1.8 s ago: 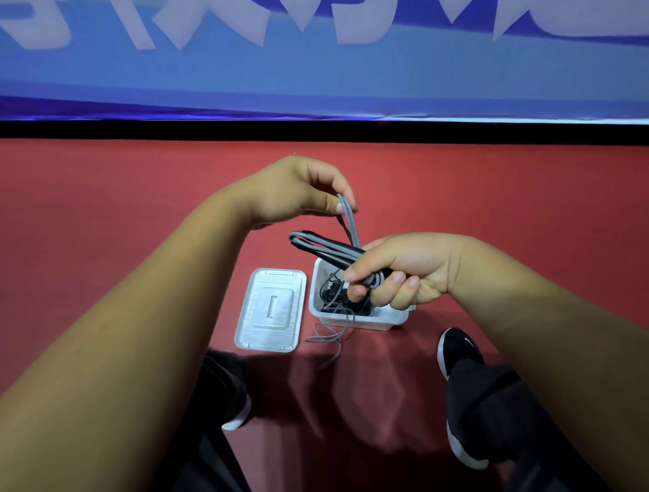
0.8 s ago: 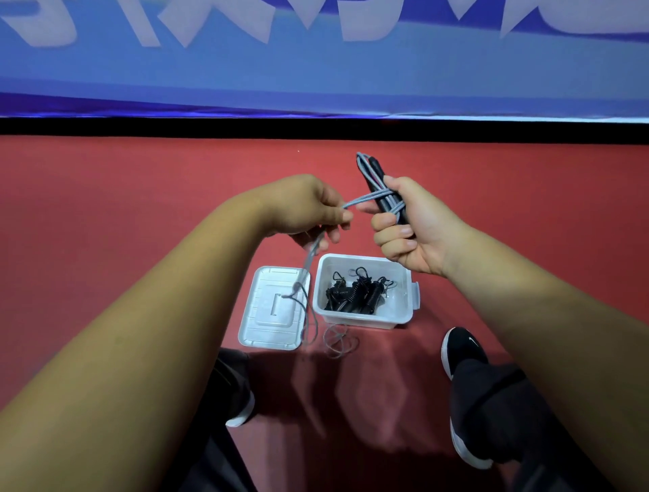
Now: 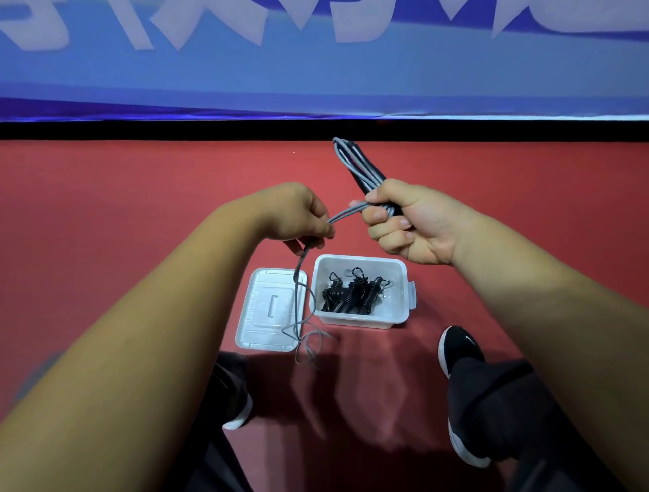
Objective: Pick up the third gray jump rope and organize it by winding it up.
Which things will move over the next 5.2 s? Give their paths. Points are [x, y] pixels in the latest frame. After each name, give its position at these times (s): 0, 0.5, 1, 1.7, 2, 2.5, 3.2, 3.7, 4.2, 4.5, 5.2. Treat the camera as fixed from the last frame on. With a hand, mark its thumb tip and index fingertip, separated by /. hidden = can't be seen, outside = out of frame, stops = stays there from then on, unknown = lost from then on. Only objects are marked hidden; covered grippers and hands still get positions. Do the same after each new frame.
gray jump rope with black handles: [373, 185] [351, 233] [355, 245] [377, 205] [382, 191] [400, 176] [370, 213] [366, 260] [373, 212] [379, 199] [392, 171]
left hand: [331, 231]/[327, 238] [328, 207]/[334, 199] [326, 203]/[343, 196] [321, 216]/[330, 210] [332, 209]/[333, 220] [333, 217]/[342, 202] [334, 209]/[336, 205] [346, 227]/[343, 221] [334, 230]/[328, 225] [350, 203]/[346, 210] [348, 215]/[348, 210]
right hand: [365, 202]/[361, 204] [359, 261]/[365, 280] [365, 268]/[353, 270] [368, 223]/[376, 218] [379, 159]/[376, 201] [386, 167]/[393, 183] [378, 230]/[331, 245] [372, 277]/[374, 281] [367, 231]/[365, 230] [368, 167]/[372, 205] [383, 158]/[397, 186]

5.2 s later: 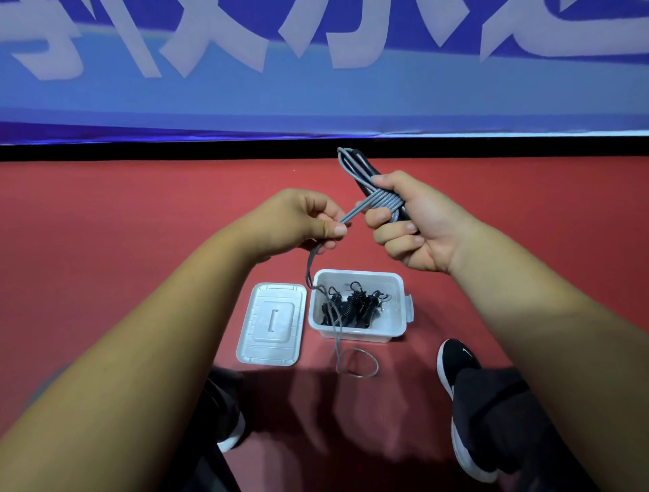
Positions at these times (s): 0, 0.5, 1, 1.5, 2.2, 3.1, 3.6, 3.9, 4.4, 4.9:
gray jump rope with black handles: [380, 194] [381, 207] [373, 258] [385, 232] [385, 218] [372, 250] [369, 258] [370, 248] [373, 233] [383, 215]
left hand: [340, 235]/[341, 229] [335, 242]/[345, 233] [339, 225]/[347, 221] [343, 241]/[366, 220] [363, 243]/[356, 237] [333, 244]/[350, 242] [333, 232]/[351, 229] [336, 239]/[349, 224] [349, 225]/[337, 211] [325, 191]/[340, 217]
right hand: [372, 182]/[384, 208] [376, 200]/[381, 226] [362, 250]/[357, 273] [376, 202]/[377, 237] [376, 191]/[381, 221] [367, 238]/[341, 280] [354, 242]/[355, 269] [356, 224]/[357, 252] [370, 221]/[362, 235] [383, 201]/[374, 215]

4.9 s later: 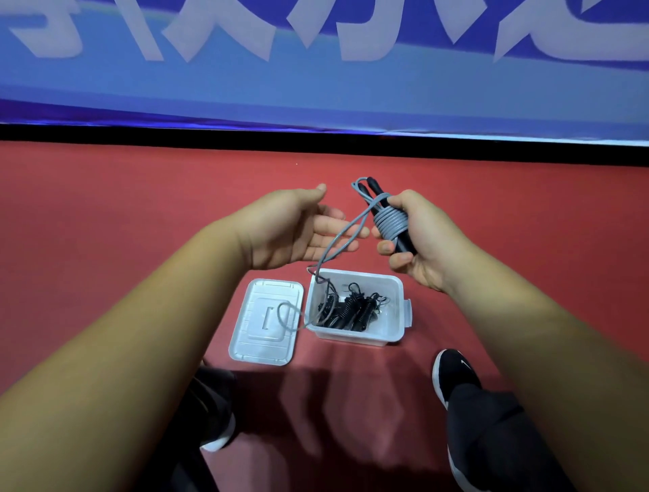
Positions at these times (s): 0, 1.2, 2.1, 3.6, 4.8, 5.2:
gray jump rope with black handles: [388, 218] [377, 224] [355, 272] [365, 229] [344, 272] [341, 283]
left hand: [328, 191]/[342, 219] [334, 243]/[339, 252] [328, 243]/[337, 247] [329, 230]/[319, 231] [314, 240]/[329, 230] [321, 239]/[342, 216]
right hand: [388, 204]/[378, 218] [365, 205]/[362, 238] [344, 269]/[337, 294] [365, 185]/[347, 227] [325, 260]/[290, 270] [319, 272]/[318, 289]

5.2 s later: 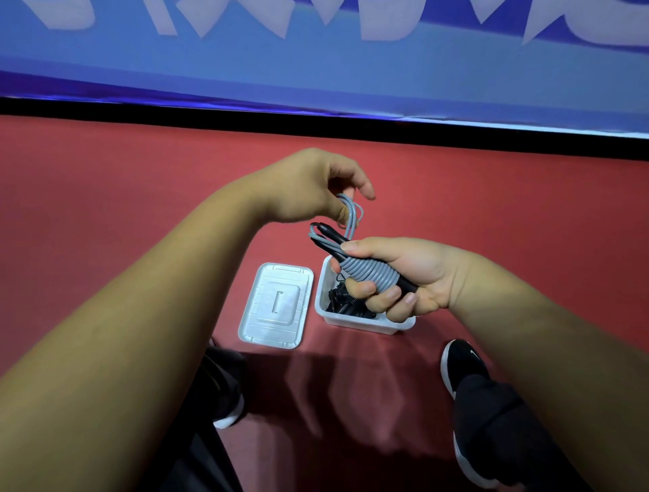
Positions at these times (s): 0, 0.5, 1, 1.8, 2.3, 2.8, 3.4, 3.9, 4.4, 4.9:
gray jump rope with black handles: [363, 266] [381, 234] [390, 222] [405, 212] [412, 199] [422, 190] [386, 239] [378, 262] [369, 230] [377, 227]
left hand: [343, 220]/[366, 198] [344, 177]/[350, 183] [354, 207]/[357, 202] [358, 198]/[362, 184] [353, 197]/[362, 189] [336, 142]/[361, 166] [330, 119]/[375, 157] [342, 112]/[380, 160] [340, 190]/[338, 220] [347, 205]/[350, 232]
right hand: [343, 253]/[340, 271] [370, 199]/[362, 229] [385, 175]/[370, 217] [397, 186]/[386, 210] [405, 172]/[385, 202] [413, 163]/[380, 198] [371, 221]/[327, 232] [353, 247]/[358, 263] [368, 233]/[379, 236] [375, 211]/[379, 225]

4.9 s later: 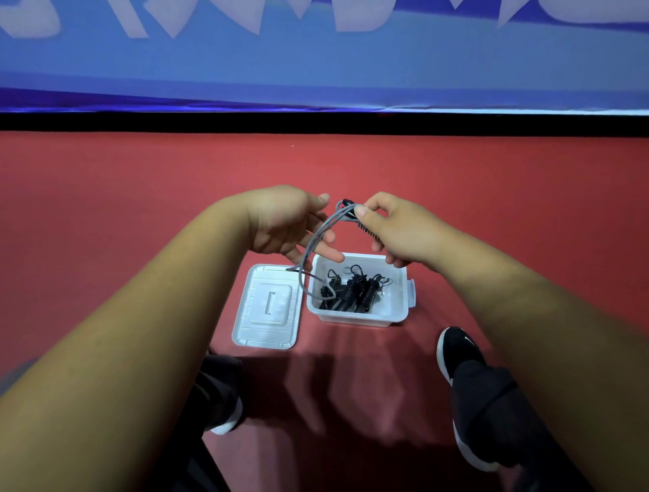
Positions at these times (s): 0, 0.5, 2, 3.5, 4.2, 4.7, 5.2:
gray jump rope with black handles: [360, 221] [376, 225] [385, 215] [368, 276] [377, 236] [380, 223] [376, 257]
left hand: [328, 200]/[332, 228] [333, 201]/[336, 206] [312, 151]/[340, 178] [338, 143]/[360, 190] [338, 196]/[334, 214] [334, 222]/[344, 219] [330, 250]/[337, 246]
right hand: [357, 205]/[362, 218] [366, 187]/[362, 210] [367, 185]/[340, 227] [334, 255]/[333, 281] [363, 191]/[355, 232] [365, 181]/[352, 220] [343, 224]/[343, 271]

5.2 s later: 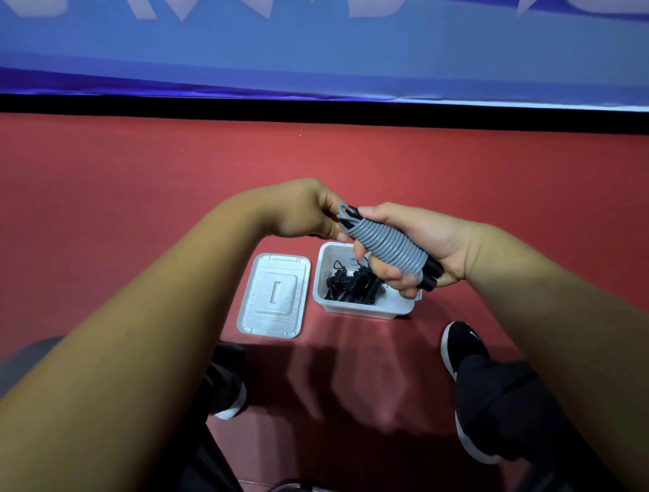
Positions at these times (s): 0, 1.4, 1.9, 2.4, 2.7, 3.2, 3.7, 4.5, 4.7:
gray jump rope with black handles: [389, 246] [389, 235] [388, 233] [393, 234] [393, 243] [385, 264] [391, 264] [392, 244] [392, 241]
left hand: [342, 239]/[350, 235] [361, 228]/[353, 217] [349, 229]/[357, 225] [346, 227]/[346, 233] [344, 230]/[354, 232] [340, 232]/[353, 229] [348, 236]/[357, 237] [354, 193]/[363, 189] [360, 195]/[362, 190]
right hand: [358, 212]/[356, 259] [370, 186]/[366, 228] [371, 192]/[367, 216] [371, 194]/[367, 231] [367, 206]/[360, 248] [354, 229]/[329, 275] [364, 228]/[333, 276] [372, 200]/[354, 230] [385, 191]/[356, 226]

